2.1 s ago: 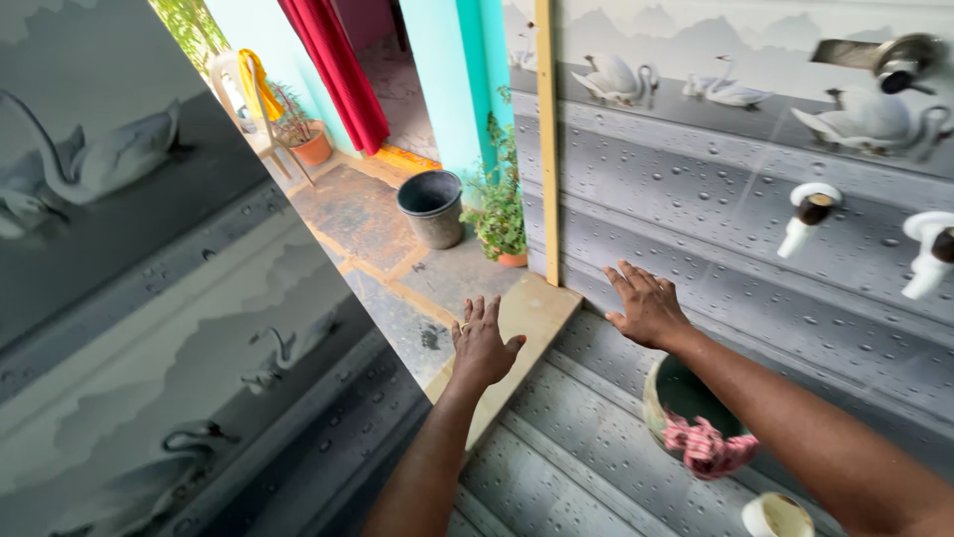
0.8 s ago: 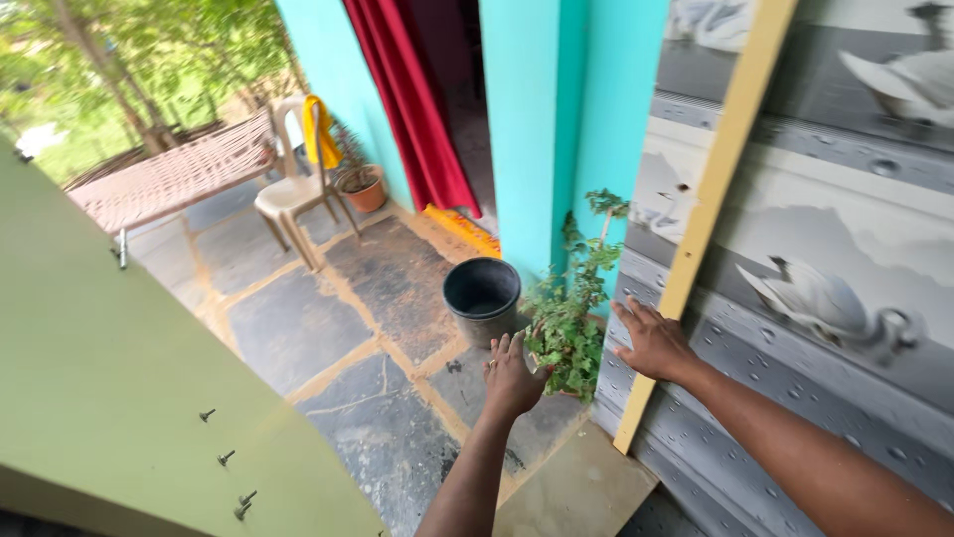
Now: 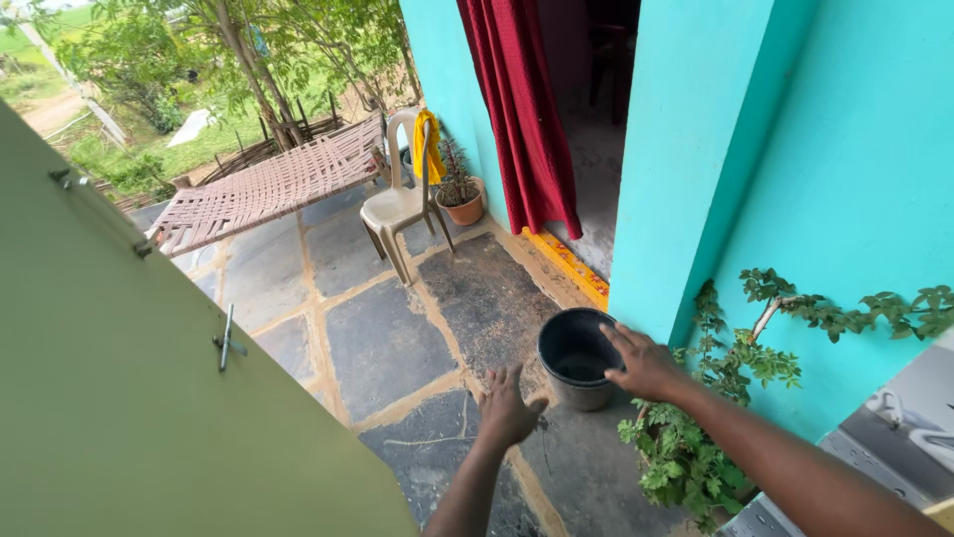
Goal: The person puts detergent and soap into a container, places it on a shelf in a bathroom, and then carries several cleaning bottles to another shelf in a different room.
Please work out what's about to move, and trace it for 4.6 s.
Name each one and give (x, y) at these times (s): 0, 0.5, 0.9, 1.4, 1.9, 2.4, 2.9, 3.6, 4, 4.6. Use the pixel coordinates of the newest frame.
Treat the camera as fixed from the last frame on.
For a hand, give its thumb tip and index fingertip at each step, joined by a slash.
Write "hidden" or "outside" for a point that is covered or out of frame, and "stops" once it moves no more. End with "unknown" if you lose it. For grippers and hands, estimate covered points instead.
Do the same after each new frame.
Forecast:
left hand: (547, 400)/(518, 363) (525, 342)/(498, 314) (520, 294)/(491, 274) (488, 269)/(464, 251) (452, 261)/(435, 246) (431, 202)/(419, 189) (427, 165)/(421, 153) (521, 130)/(525, 115) (577, 106)/(582, 92) (648, 84)/(656, 68)
right hand: (609, 378)/(607, 325) (590, 312)/(587, 272) (568, 268)/(560, 235) (532, 250)/(524, 221) (499, 242)/(493, 218) (480, 196)/(477, 175) (478, 166)/(481, 146) (560, 138)/(572, 119) (610, 113)/(624, 95) (666, 98)/(687, 84)

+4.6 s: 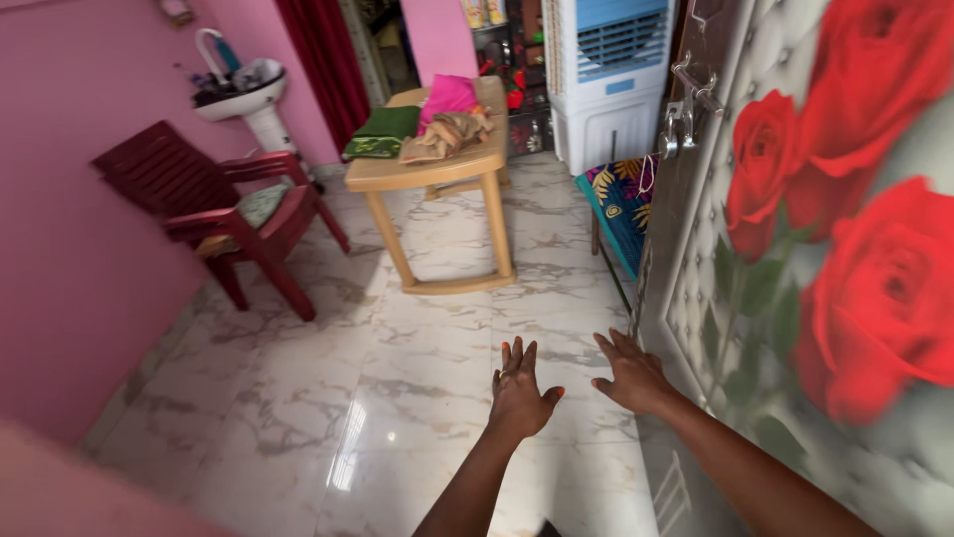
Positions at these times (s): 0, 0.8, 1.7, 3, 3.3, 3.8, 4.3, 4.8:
left hand: (561, 393)/(530, 342) (503, 217)/(487, 192) (512, 130)/(498, 114) (598, 55)/(595, 42) (616, 43)/(617, 31) (638, 37)/(645, 26) (674, 22)/(686, 8) outside
right hand: (595, 382)/(601, 332) (548, 222)/(552, 191) (546, 132)/(552, 111) (626, 55)/(636, 37) (649, 50)/(664, 34) (674, 39)/(693, 22) (714, 32)/(737, 12) (783, 13)/outside

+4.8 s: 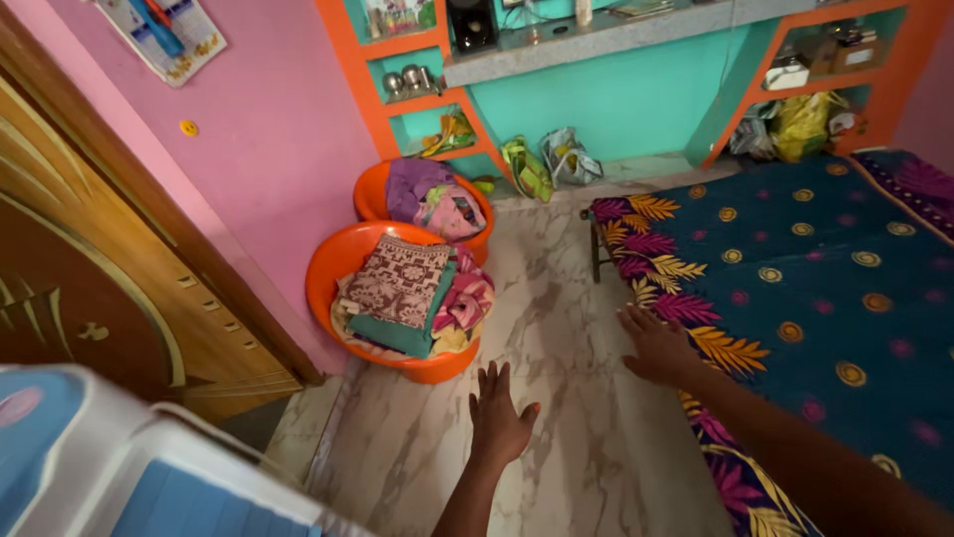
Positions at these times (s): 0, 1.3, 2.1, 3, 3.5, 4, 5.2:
left hand: (535, 410)/(502, 366) (533, 167)/(521, 148) (535, 115)/(528, 102) (585, 75)/(582, 62) (641, 67)/(648, 54) (690, 67)/(705, 53) (882, 4)/outside
right hand: (627, 364)/(623, 313) (605, 170)/(611, 143) (594, 124)/(601, 103) (638, 79)/(650, 63) (686, 76)/(704, 63) (724, 74)/(746, 61) (907, 23)/(937, 4)

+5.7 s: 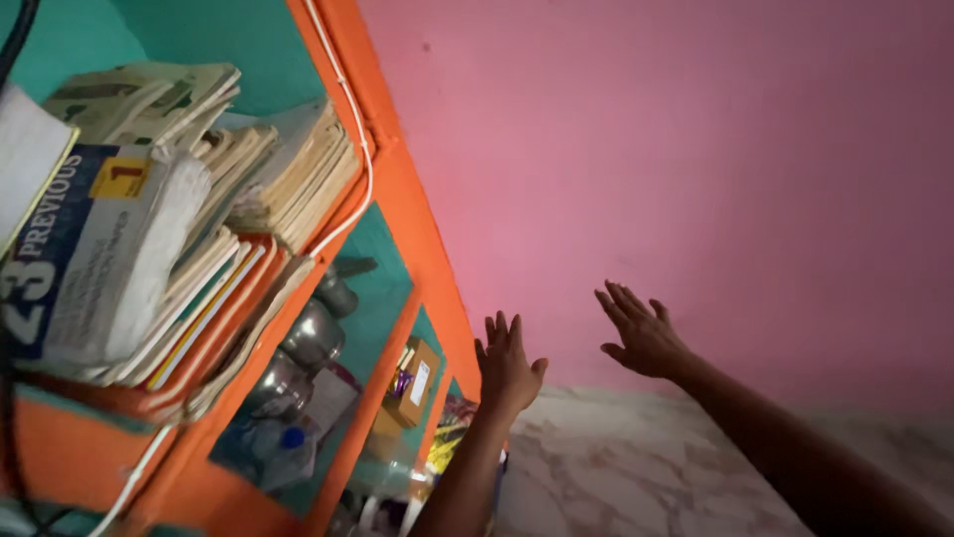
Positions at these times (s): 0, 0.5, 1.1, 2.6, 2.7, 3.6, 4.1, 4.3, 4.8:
orange soap packet: (407, 358) (407, 358) (407, 358) (407, 358) (407, 358) (401, 375) (475, 436) (490, 442) (496, 445)
left hand: (543, 363)/(512, 317) (499, 301)/(468, 267) (423, 285)/(386, 261) (548, 484)/(522, 524) (542, 481)/(516, 518) (503, 448)/(483, 470) (473, 459)/(462, 457) (481, 469)/(470, 472) (486, 476)/(478, 473)
right hand: (604, 350)/(600, 292) (536, 277)/(522, 230) (448, 263)/(420, 234) (489, 427)/(459, 442) (478, 428)/(447, 441) (397, 391)/(391, 392) (492, 430)/(468, 432) (418, 407)/(397, 390) (380, 402)/(378, 394)

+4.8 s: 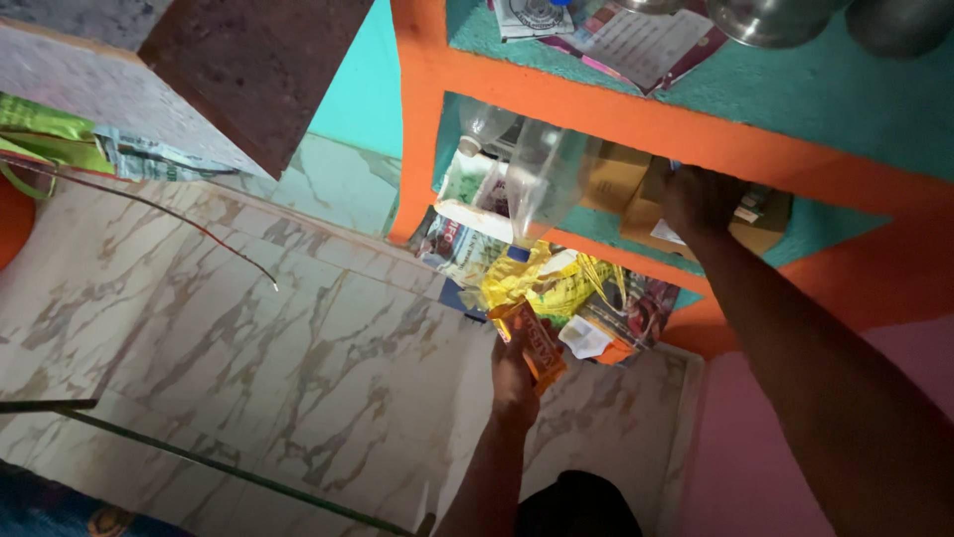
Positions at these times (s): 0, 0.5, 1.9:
orange soap packet: (529, 343) (529, 322) (475, 345)
purple detergent bar packet: (686, 194) (550, 337) (504, 371)
dark blue detergent bar packet: (690, 174) (690, 174) (651, 198)
left hand: (518, 321)/(530, 312) (530, 324)/(554, 307) (491, 346)/(500, 334)
right hand: (663, 173)/(680, 170) (552, 346)/(556, 301) (657, 227)/(643, 195)

